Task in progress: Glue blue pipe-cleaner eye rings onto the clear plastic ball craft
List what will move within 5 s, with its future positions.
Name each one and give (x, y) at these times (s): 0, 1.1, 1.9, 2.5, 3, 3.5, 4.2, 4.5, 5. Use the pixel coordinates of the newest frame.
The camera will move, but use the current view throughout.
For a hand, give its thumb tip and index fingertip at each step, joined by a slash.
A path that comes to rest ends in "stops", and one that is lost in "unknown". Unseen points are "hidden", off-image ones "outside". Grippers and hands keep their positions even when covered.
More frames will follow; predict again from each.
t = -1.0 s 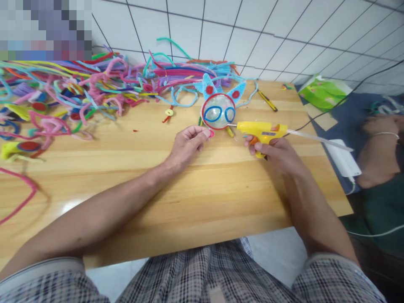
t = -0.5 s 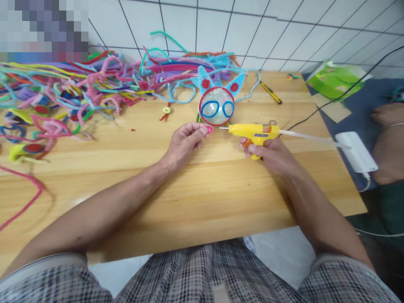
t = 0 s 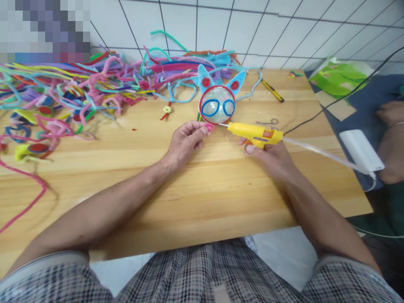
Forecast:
yellow hot glue gun: (258, 135) (261, 134) (261, 134) (260, 136) (309, 107) (310, 114) (308, 120) stops
small pink pipe-cleaner coil: (210, 127) (210, 144) (211, 141) (214, 135) (216, 139) (220, 141) (226, 146) (224, 149) (225, 151)
left hand: (216, 128)/(208, 131) (198, 148)/(203, 141) (209, 143)/(209, 144) (220, 138)/(210, 137) (220, 144)/(214, 142) (224, 147)/(218, 144) (232, 152)/(222, 149) (225, 148)/(222, 152) (224, 151)/(225, 154)
right hand: (241, 147)/(242, 144) (244, 144)/(241, 143) (242, 145)/(241, 143) (243, 149)/(241, 149) (294, 119)/(292, 117) (300, 129)/(310, 127) (223, 143)/(229, 148) (222, 145)/(227, 150) (224, 149)/(227, 154)

